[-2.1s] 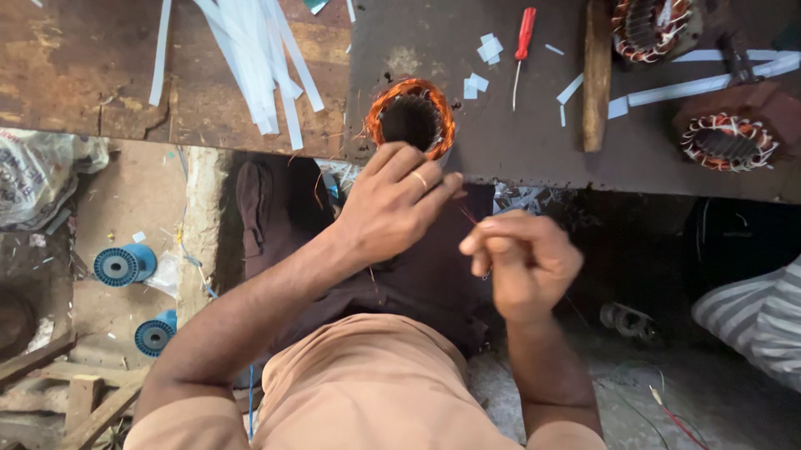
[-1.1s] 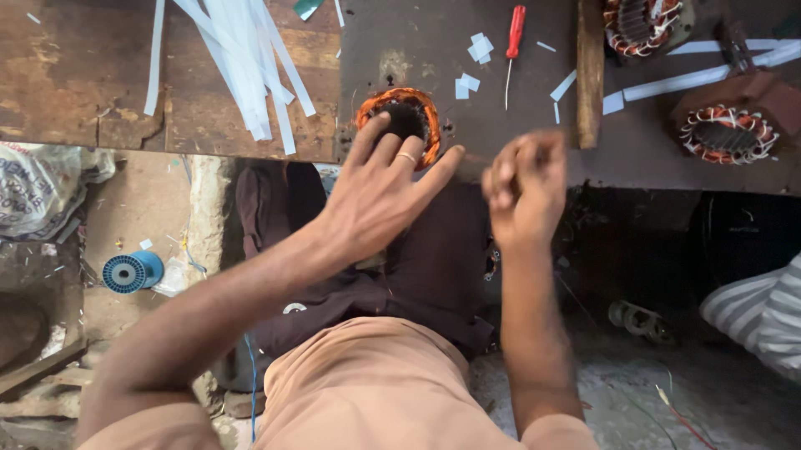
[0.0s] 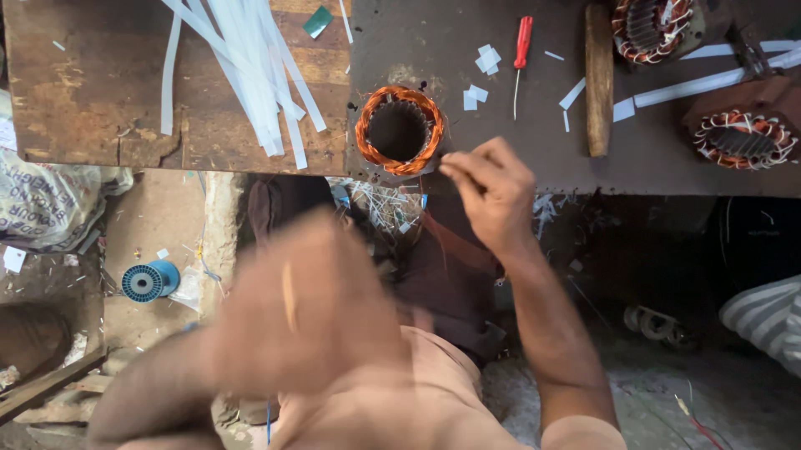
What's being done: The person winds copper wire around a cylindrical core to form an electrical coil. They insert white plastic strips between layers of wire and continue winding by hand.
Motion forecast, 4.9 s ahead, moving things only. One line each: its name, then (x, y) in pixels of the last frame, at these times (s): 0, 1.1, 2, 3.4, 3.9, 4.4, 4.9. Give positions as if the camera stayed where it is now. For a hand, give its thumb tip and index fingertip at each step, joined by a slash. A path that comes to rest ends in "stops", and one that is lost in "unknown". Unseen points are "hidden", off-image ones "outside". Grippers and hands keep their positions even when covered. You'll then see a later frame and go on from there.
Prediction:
copper-wound stator core: (399, 131) (398, 132) (404, 140) (405, 142) (403, 147) (406, 144) (411, 154)
left hand: (422, 318)/(436, 286) (438, 171)/(413, 158) (424, 188)/(421, 156) (427, 186)/(417, 170) (445, 248)/(458, 220) (448, 159)/(441, 112) (436, 199)/(472, 143)
right hand: (444, 165)/(447, 152) (490, 151)/(484, 144) (542, 161)/(538, 161) (530, 168)/(514, 174) (543, 196)/(519, 191) (492, 122)/(495, 115) (469, 176)/(474, 143)

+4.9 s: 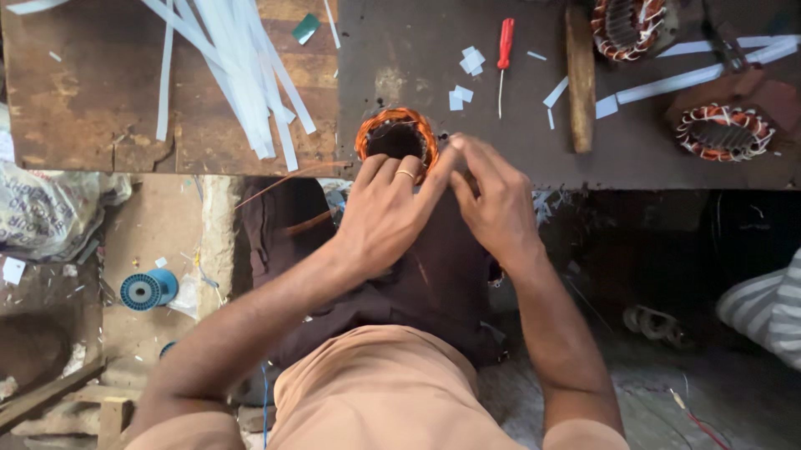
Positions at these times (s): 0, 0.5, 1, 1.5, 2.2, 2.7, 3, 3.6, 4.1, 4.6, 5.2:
copper-wound stator core: (396, 148) (392, 135) (390, 131) (392, 137) (390, 140) (393, 137) (388, 136) (389, 138) (389, 128) (379, 128) (374, 125)
left hand: (421, 191)/(453, 134) (402, 183)/(416, 136) (396, 196)/(425, 159) (453, 376)/(478, 358) (411, 119)/(425, 113) (448, 63)/(448, 48) (405, 102)/(395, 50) (408, 99)/(400, 84) (432, 165)/(411, 149) (389, 174)/(383, 157) (404, 191)/(413, 176)
right hand: (453, 167)/(456, 135) (511, 167)/(486, 174) (503, 239)/(491, 246) (468, 157)/(462, 148) (540, 105)/(533, 102) (422, 140)/(434, 114) (481, 93)/(480, 89) (440, 151)/(441, 132) (526, 122)/(511, 122) (510, 179)/(512, 186) (422, 179)/(416, 165)

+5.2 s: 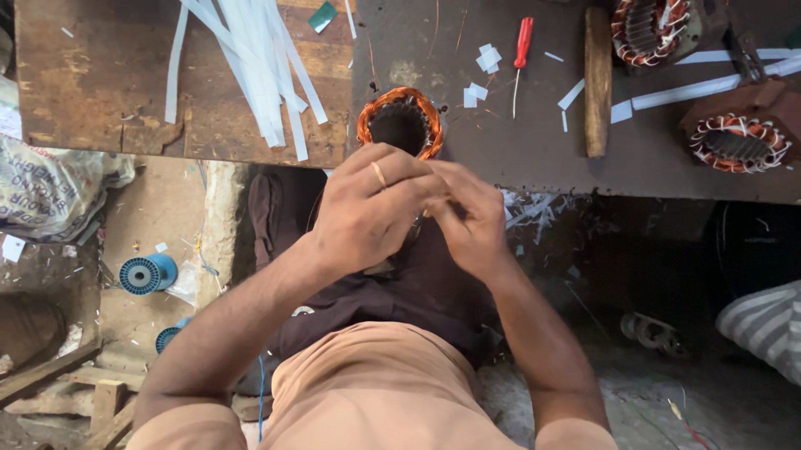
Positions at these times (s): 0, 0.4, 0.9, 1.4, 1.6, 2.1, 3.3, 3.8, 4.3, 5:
copper-wound stator core: (399, 129) (396, 131) (394, 131) (399, 136) (399, 136) (400, 142) (390, 142) (400, 140) (397, 146) (404, 145)
left hand: (423, 195)/(433, 181) (415, 177)/(414, 160) (428, 192)/(442, 160) (454, 375)/(482, 349) (438, 194)/(426, 156) (412, 187)/(458, 144) (425, 192)/(415, 165) (403, 188)/(411, 167) (432, 208)/(443, 185) (334, 184)/(325, 182)
right hand: (439, 184)/(434, 170) (490, 166)/(481, 169) (495, 198)/(487, 200) (476, 145)/(471, 129) (468, 132)/(464, 130) (509, 185)/(510, 178) (478, 135)/(473, 134) (470, 206)/(464, 212) (508, 215)/(502, 210) (459, 196)/(448, 187)

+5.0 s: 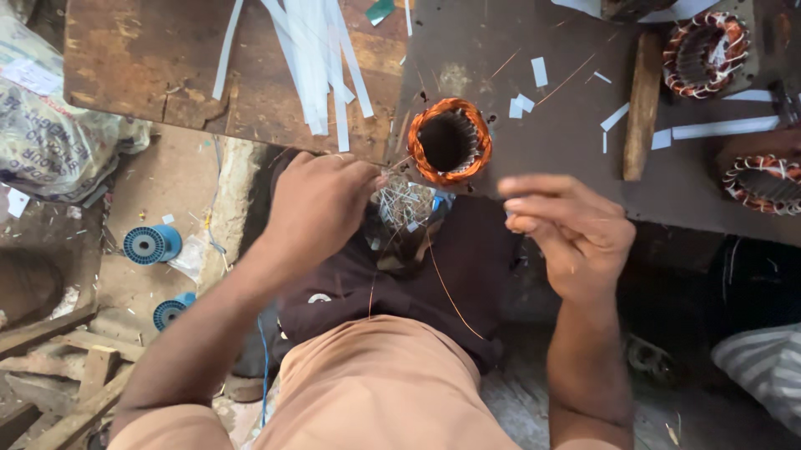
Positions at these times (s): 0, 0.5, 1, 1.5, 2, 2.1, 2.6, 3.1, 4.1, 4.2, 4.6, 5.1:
copper-wound stator core: (448, 143) (448, 143) (448, 143) (448, 143) (448, 143) (448, 143) (448, 143) (448, 143) (448, 143) (448, 143) (460, 143) (477, 155)
white plastic strip: hidden hidden hidden hidden hidden hidden hidden hidden (485, 288) (530, 312) (610, 301) (546, 253)
left hand: (389, 176)/(379, 173) (474, 172)/(482, 152) (504, 202)/(514, 191) (506, 92)/(523, 83) (560, 53)/(552, 75) (417, 111)/(442, 119) (329, 159)/(334, 132) (317, 154)/(314, 116) (498, 291)/(507, 246) (483, 262)/(469, 223) (419, 192)/(456, 66) (443, 227)/(455, 94)
right hand: (518, 204)/(511, 193) (495, 126)/(481, 122) (433, 78)/(440, 70) (554, 97)/(549, 63) (621, 103)/(619, 95) (549, 167)/(545, 133) (574, 214)/(573, 213) (593, 220)/(592, 221) (503, 272)/(522, 264) (592, 252)/(599, 251) (605, 217)/(618, 202) (546, 156)/(552, 132)

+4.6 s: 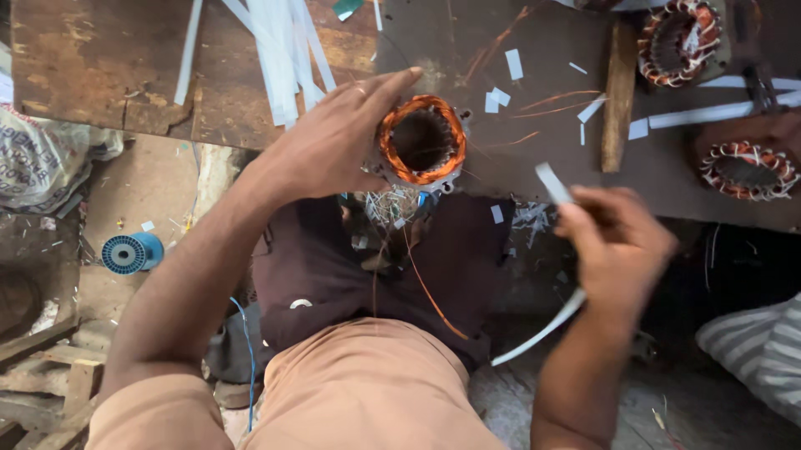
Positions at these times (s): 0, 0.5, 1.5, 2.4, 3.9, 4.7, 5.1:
copper-wound stator core: (422, 141) (439, 153) (442, 155) (457, 157) (467, 162) stops
white plastic strip: (578, 290) (513, 247) (487, 249) (501, 249) (463, 231) (435, 250) (438, 248)
left hand: (386, 193)/(409, 66) (411, 226)/(409, 93) (418, 208)/(450, 109) (451, 209)/(462, 102) (458, 197)/(500, 114) (458, 199)/(500, 135) (481, 182)/(477, 170)
right hand: (570, 207)/(581, 192) (507, 150)/(511, 126) (484, 152)/(485, 127) (499, 164)/(500, 143) (484, 199)/(501, 142) (477, 198)/(502, 139) (472, 194)/(499, 142)

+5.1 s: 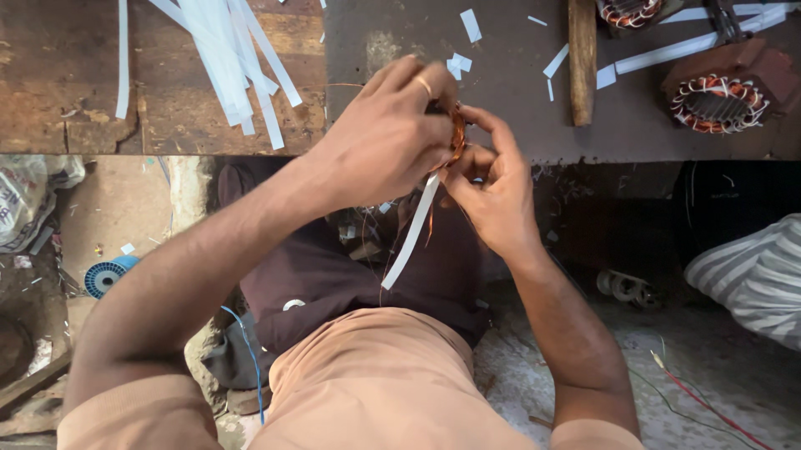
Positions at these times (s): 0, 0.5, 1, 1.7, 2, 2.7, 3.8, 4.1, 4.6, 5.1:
copper-wound stator core: (429, 135) (431, 128) (417, 120) (420, 126) (423, 134) (424, 132) (418, 122) (419, 127) (420, 128) (413, 121)
white plastic strip: (413, 231) (410, 230) (438, 206) (480, 172) (498, 156) (414, 208) (451, 133) (463, 111) (441, 167) (454, 134)
left hand: (445, 156)/(439, 144) (417, 184)/(462, 82) (408, 179)/(415, 59) (422, 194)/(400, 70) (459, 101)/(449, 91) (413, 184)/(451, 85) (444, 172)/(421, 68) (441, 75)/(438, 64) (417, 189)/(449, 71) (417, 186)/(421, 70)
right hand: (440, 169)/(460, 110) (448, 164)/(489, 101) (461, 126)/(461, 111) (471, 126)/(464, 107) (476, 112)/(466, 99) (444, 169)/(462, 110) (465, 120)/(453, 91) (466, 94)/(453, 78) (448, 158)/(452, 100) (456, 120)/(457, 106)

